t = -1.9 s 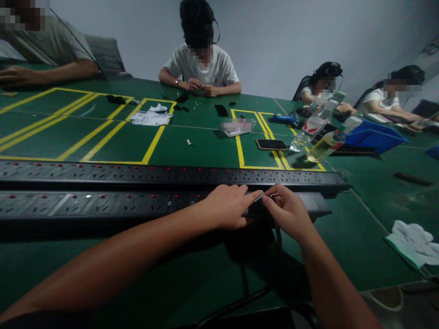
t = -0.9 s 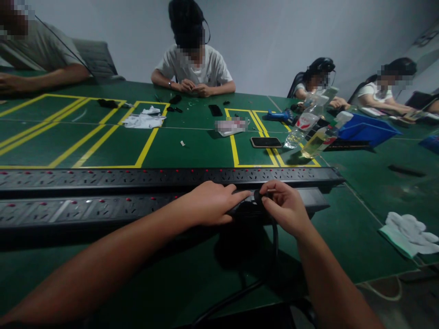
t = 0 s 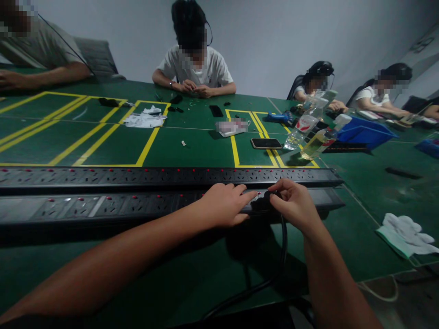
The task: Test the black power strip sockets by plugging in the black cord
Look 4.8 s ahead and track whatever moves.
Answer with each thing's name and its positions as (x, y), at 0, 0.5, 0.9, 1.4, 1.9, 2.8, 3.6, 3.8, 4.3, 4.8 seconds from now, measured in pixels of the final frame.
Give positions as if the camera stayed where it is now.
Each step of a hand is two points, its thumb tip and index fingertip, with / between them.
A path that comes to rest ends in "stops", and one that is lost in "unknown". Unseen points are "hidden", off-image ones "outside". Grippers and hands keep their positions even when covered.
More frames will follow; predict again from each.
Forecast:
black plug with cord: (266, 200) (265, 201) (264, 201) (264, 201) (264, 202) (264, 202) (265, 202) (265, 202) (256, 201) (248, 200)
left hand: (249, 216)/(257, 192) (249, 216)/(256, 193) (249, 215)/(257, 191) (253, 214)/(262, 189) (253, 214)/(261, 190) (253, 214)/(261, 189) (253, 214)/(260, 191) (253, 214)/(261, 191) (243, 216)/(254, 187) (241, 216)/(247, 196)
right hand: (269, 195)/(269, 193) (266, 196)/(265, 195) (266, 196)/(266, 195) (265, 195)/(266, 196) (265, 194)/(266, 196) (265, 194)/(266, 195) (264, 196)/(265, 194) (267, 195)/(270, 195) (256, 195)/(257, 193) (248, 194)/(249, 194)

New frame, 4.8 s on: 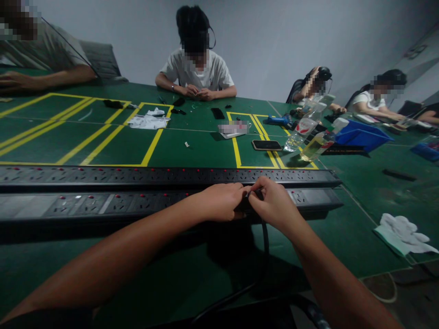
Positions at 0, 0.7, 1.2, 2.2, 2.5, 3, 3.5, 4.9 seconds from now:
black plug with cord: (250, 199) (251, 202) (252, 200) (268, 201) (275, 199) (272, 199) (269, 198) (250, 199)
long black power strip: (177, 201) (176, 201) (177, 202) (198, 201) (203, 200) stops
left hand: (243, 215)/(249, 196) (243, 214)/(248, 194) (242, 215)/(252, 189) (249, 215)/(259, 190) (254, 215)/(265, 190) (254, 216)/(263, 192) (249, 215)/(258, 187) (242, 214)/(245, 196)
right hand: (251, 193)/(251, 193) (255, 195)/(251, 194) (258, 211)/(250, 190) (266, 214)/(262, 189) (280, 202)/(272, 186) (269, 196)/(269, 194) (267, 190)/(269, 190) (253, 192)/(254, 194)

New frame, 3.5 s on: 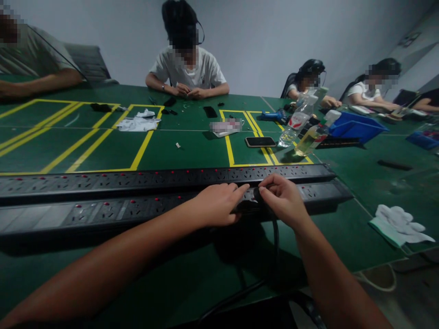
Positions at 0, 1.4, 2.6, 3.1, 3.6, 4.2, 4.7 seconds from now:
black plug with cord: (260, 196) (241, 198) (243, 198) (247, 198) (247, 199) (256, 197) (264, 198)
long black power strip: (194, 202) (195, 202) (195, 202) (196, 202) (195, 202) (206, 202) (217, 202)
left hand: (241, 214)/(250, 185) (234, 214)/(237, 195) (236, 214)/(244, 192) (236, 214)/(246, 188) stops
right hand: (258, 188)/(260, 188) (244, 190)/(246, 193) (245, 192)/(244, 194) (258, 199)/(247, 189) (253, 210)/(245, 187) (256, 212)/(249, 187) (268, 206)/(257, 187)

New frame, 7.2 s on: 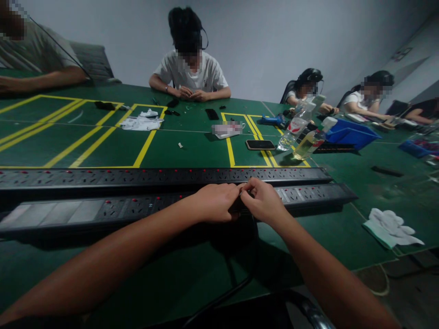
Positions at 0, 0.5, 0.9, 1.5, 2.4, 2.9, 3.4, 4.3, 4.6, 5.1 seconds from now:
black plug with cord: (242, 199) (249, 200) (249, 199) (262, 197) (273, 195) (273, 194) (276, 188) (254, 195) stops
long black power strip: (218, 201) (222, 201) (221, 201) (234, 199) (245, 198) stops
left hand: (238, 214)/(241, 194) (237, 215)/(246, 190) (238, 215)/(246, 187) (235, 215)/(244, 186) (240, 215)/(250, 188) (256, 217)/(269, 189) (258, 216)/(267, 187) (243, 199)/(251, 183) (243, 200)/(250, 182) (243, 200)/(254, 180)
right hand: (243, 190)/(244, 194) (262, 208)/(247, 189) (254, 211)/(246, 189) (261, 210)/(254, 187) (283, 195)/(271, 185) (271, 193)/(272, 189) (275, 182)/(283, 179) (255, 191)/(256, 193) (253, 192)/(255, 194) (255, 189)/(258, 194)

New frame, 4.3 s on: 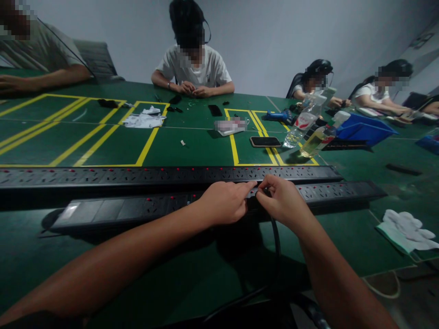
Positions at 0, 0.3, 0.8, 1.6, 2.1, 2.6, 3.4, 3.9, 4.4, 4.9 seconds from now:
black plug with cord: (259, 196) (256, 196) (256, 196) (259, 197) (258, 197) (262, 198) (273, 198) (273, 196) (269, 190) (254, 195)
long black power strip: (250, 198) (250, 198) (249, 198) (249, 198) (249, 198) (250, 198) (262, 198) stops
left hand: (246, 200)/(254, 182) (246, 200)/(254, 182) (247, 201)/(258, 179) (247, 202)/(260, 182) (247, 203)/(260, 183) (247, 202)/(260, 182) (249, 205)/(258, 185) (261, 212)/(270, 188) (250, 201)/(262, 181) (243, 198)/(255, 183)
right hand: (259, 191)/(260, 193) (257, 192)/(259, 195) (259, 189)/(262, 194) (261, 186)/(263, 193) (261, 188)/(262, 193) (279, 203)/(258, 189) (275, 209)/(263, 186) (271, 195)/(270, 189) (271, 187)/(275, 185) (256, 192)/(258, 192)

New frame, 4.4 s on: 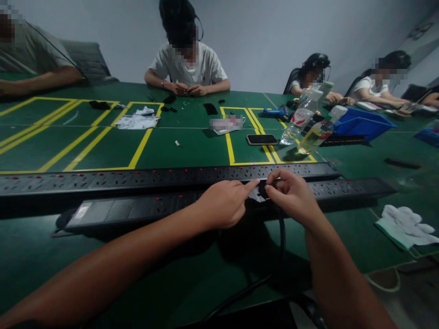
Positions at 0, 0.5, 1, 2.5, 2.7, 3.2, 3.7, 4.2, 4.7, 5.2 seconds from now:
black plug with cord: (265, 190) (250, 196) (246, 196) (249, 195) (252, 195) (251, 198) (264, 198) (270, 200) (268, 198) (264, 194)
long black power strip: (257, 198) (257, 198) (255, 199) (256, 197) (256, 197) (256, 198) (269, 198) (277, 199) stops
left hand: (246, 202)/(258, 180) (238, 199)/(250, 183) (237, 196)/(248, 180) (236, 197)/(250, 184) (236, 197)/(250, 184) (238, 207)/(246, 186) (239, 217)/(245, 189) (236, 220)/(250, 192) (254, 221)/(265, 189) (242, 203)/(256, 180)
right hand: (266, 187)/(270, 185) (251, 193)/(253, 192) (248, 193)/(249, 193) (253, 191)/(251, 193) (265, 196)/(253, 188) (260, 210)/(247, 188) (265, 211)/(254, 188) (272, 212)/(259, 188) (266, 196)/(267, 192) (264, 190)/(266, 188)

